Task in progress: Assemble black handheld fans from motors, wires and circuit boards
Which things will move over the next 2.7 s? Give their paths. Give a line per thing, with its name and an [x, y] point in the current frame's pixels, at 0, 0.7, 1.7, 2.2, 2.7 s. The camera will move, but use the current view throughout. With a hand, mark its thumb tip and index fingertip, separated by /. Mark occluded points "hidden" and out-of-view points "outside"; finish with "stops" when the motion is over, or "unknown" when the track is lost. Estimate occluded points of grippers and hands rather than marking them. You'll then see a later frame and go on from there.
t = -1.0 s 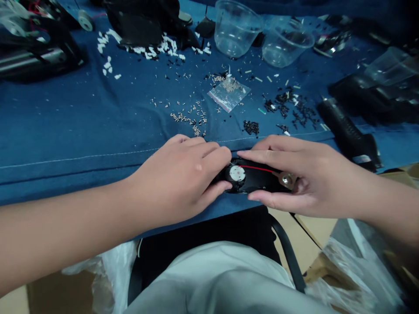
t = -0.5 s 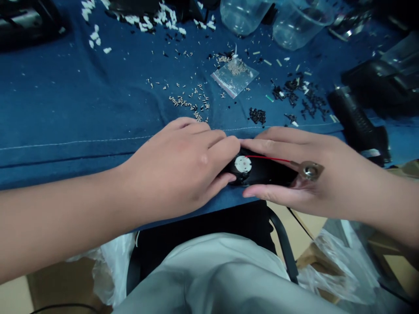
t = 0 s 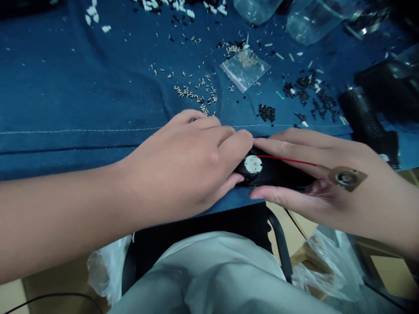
black fan housing half with motor and red wires: [272, 172] [245, 171] [249, 169] [247, 166] [246, 167]
left hand: [242, 170]/[235, 158] [237, 190]/[251, 146] [239, 190]/[254, 137] [239, 185]/[259, 138] [233, 181]/[249, 144]
right hand: [257, 193]/[246, 148] [245, 187]/[237, 157] [250, 182]/[239, 151] [253, 182]/[241, 145] [247, 186]/[246, 147]

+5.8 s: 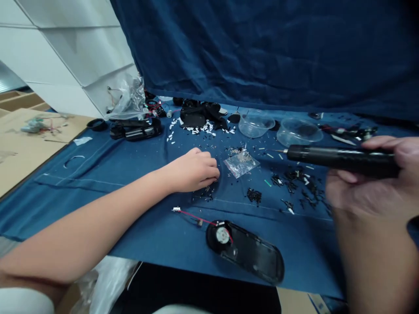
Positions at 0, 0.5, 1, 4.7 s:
black corded electric screwdriver: [357, 160] [333, 159] [336, 165] [332, 170]
left hand: [215, 180]/[212, 182] [213, 170]/[211, 172] [215, 170]/[212, 171] [225, 172]/[224, 170]
right hand: [392, 150]/[395, 148] [345, 147]/[328, 145] [381, 147]/[335, 151] [381, 148]/[336, 148]

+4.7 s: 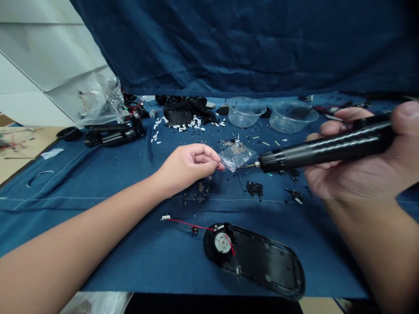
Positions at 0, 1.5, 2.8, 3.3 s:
black corded electric screwdriver: [344, 145] [333, 145] hidden [326, 182]
left hand: [218, 166]/[217, 163] [231, 164]/[224, 160] [246, 229]/[250, 238] [239, 234]/[235, 231]
right hand: [410, 103]/[345, 118] [402, 106]/[337, 124] unknown

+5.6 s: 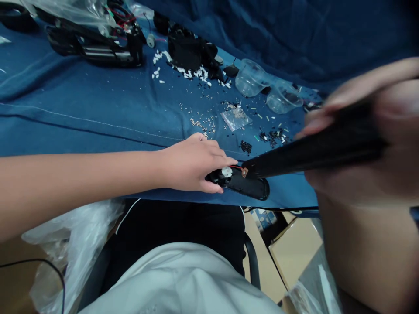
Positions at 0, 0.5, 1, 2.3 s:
black fan housing half with motor and red wires: [241, 181] [239, 180] [245, 169] [236, 176]
black corded electric screwdriver: hidden [310, 155] [300, 153] [313, 154]
left hand: [220, 189]/[235, 165] [218, 187]/[235, 163] [228, 186]/[236, 152] [214, 189]/[231, 157]

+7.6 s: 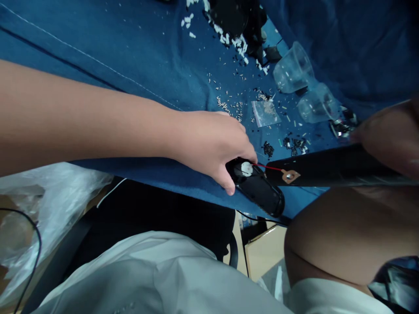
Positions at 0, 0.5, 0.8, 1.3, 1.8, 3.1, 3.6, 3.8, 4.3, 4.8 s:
black fan housing half with motor and red wires: [258, 187] [258, 187] [256, 186] [252, 181] [254, 167] [275, 155] [268, 164] [268, 165] [263, 160] [194, 89]
black corded electric screwdriver: hidden hidden hidden [324, 119] [301, 137] stops
left hand: [230, 195]/[250, 170] [233, 198]/[251, 173] [227, 193]/[243, 173] [221, 191]/[254, 157] [233, 170]/[256, 139] [255, 161]/[280, 120] [248, 156]/[280, 129] [248, 156]/[281, 129] [245, 156]/[284, 128] [188, 78]/outside

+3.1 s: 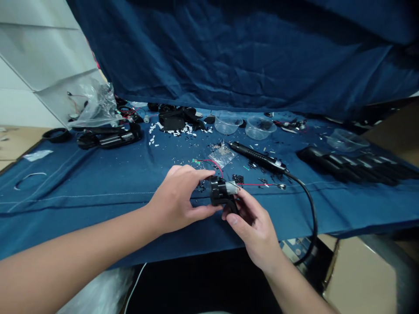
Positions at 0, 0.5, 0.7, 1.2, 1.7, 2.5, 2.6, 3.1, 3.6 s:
black fan housing half with motor and red wires: [227, 195] [226, 203] [226, 204] [222, 202] [153, 202] [117, 163] [113, 164] [117, 177] [183, 202]
black fan housing half with ribbed battery slot: [117, 139] [117, 139] [117, 139] [117, 139] [117, 139] [113, 138] [121, 136] [194, 219] [206, 216]
left hand: [219, 205]/[214, 176] [213, 203]/[218, 180] [213, 203]/[217, 180] [211, 205]/[217, 180] [146, 204]/[140, 166] [91, 155]/[115, 151] [85, 158]/[111, 152] [92, 175]/[104, 153] [184, 211]/[182, 169]
right hand: [226, 214]/[227, 186] [215, 223]/[229, 186] [215, 221]/[230, 187] [218, 221]/[223, 191] [207, 240]/[199, 225] [131, 136]/[141, 133] [137, 134]/[147, 130] [187, 185]/[194, 179] [221, 150]/[215, 162]

